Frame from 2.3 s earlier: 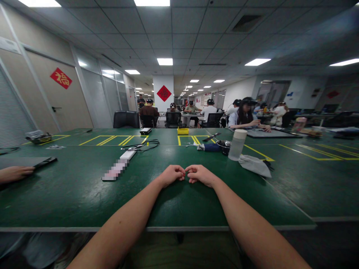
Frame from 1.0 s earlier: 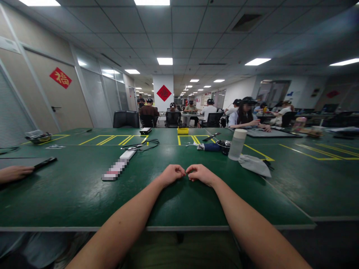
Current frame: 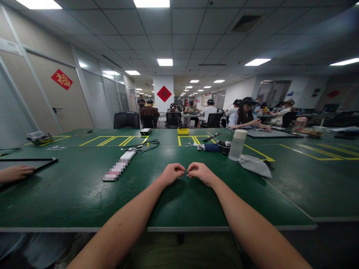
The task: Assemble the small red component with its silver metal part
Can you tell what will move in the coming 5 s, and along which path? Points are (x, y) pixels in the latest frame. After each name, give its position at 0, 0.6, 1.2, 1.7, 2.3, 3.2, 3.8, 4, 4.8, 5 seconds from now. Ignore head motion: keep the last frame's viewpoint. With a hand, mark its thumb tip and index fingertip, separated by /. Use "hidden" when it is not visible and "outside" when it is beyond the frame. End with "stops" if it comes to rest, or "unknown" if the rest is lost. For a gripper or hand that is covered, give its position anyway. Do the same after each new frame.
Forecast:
left hand: (184, 174)/(185, 172) (186, 176)/(186, 174) (188, 177)/(191, 171) (187, 173)/(188, 169) (187, 176)/(190, 171) (187, 177)/(197, 167) (183, 178)/(189, 171) (182, 178)/(187, 175) (182, 178)/(186, 178) (182, 178)/(186, 178)
right hand: (189, 174)/(188, 171) (188, 176)/(187, 170) (191, 178)/(186, 164) (190, 174)/(187, 161) (189, 172)/(185, 170) (191, 174)/(189, 168) (228, 162)/(226, 161) (227, 163)/(225, 162) (220, 163)/(218, 165) (215, 164)/(214, 165)

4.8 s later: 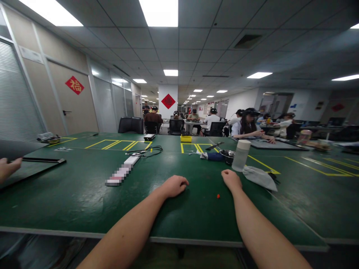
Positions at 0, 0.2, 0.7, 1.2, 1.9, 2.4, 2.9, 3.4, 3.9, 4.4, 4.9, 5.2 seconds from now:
left hand: (185, 187)/(189, 186) (185, 187)/(189, 186) (185, 186)/(189, 186) (185, 186)/(188, 186) (185, 185)/(188, 185) (184, 185)/(188, 185) (185, 187)/(188, 185) (183, 187)/(184, 185) (181, 184)/(183, 182) (183, 186)/(184, 185) (182, 181)/(184, 182) (181, 180)/(185, 182)
right hand: (223, 173)/(221, 174) (219, 173)/(217, 174) (205, 176)/(208, 176) (217, 176)/(215, 173) (211, 183)/(211, 178) (236, 180)/(231, 179) (212, 177)/(211, 179) (185, 175)/(184, 169) (186, 189)/(188, 188) (188, 186)/(185, 184) (188, 182)/(185, 180) (188, 182)/(185, 180)

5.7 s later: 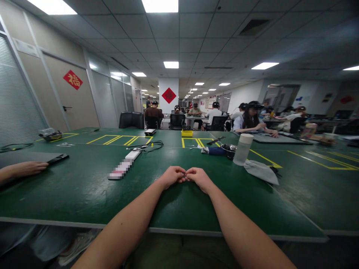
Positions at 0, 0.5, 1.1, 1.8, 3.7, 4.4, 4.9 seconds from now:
small red plastic component: hidden hidden hidden (187, 175) hidden (188, 167) (188, 168)
small silver metal part: hidden (184, 176) (184, 176) (184, 176) hidden (184, 161) (183, 161)
left hand: (184, 177)/(187, 175) (183, 176)/(186, 174) (184, 177)/(186, 174) (185, 177)/(186, 174) (184, 164)/(186, 162) stops

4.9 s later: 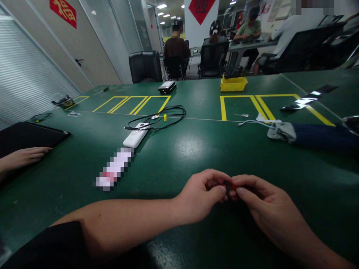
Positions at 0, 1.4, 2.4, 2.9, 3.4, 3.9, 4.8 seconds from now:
small silver metal part: (227, 188) (223, 184) stops
left hand: (229, 191)/(235, 183) (227, 187)/(234, 178) (222, 188)/(230, 177) (223, 191)/(230, 173) (225, 190)/(231, 174) (226, 188)/(231, 175) (227, 186)/(231, 179)
right hand: (237, 189)/(233, 184) (237, 190)/(235, 185) (239, 188)/(234, 183) (240, 188)/(234, 182) (241, 188)/(235, 182) (242, 188)/(237, 184) (244, 190)/(242, 187)

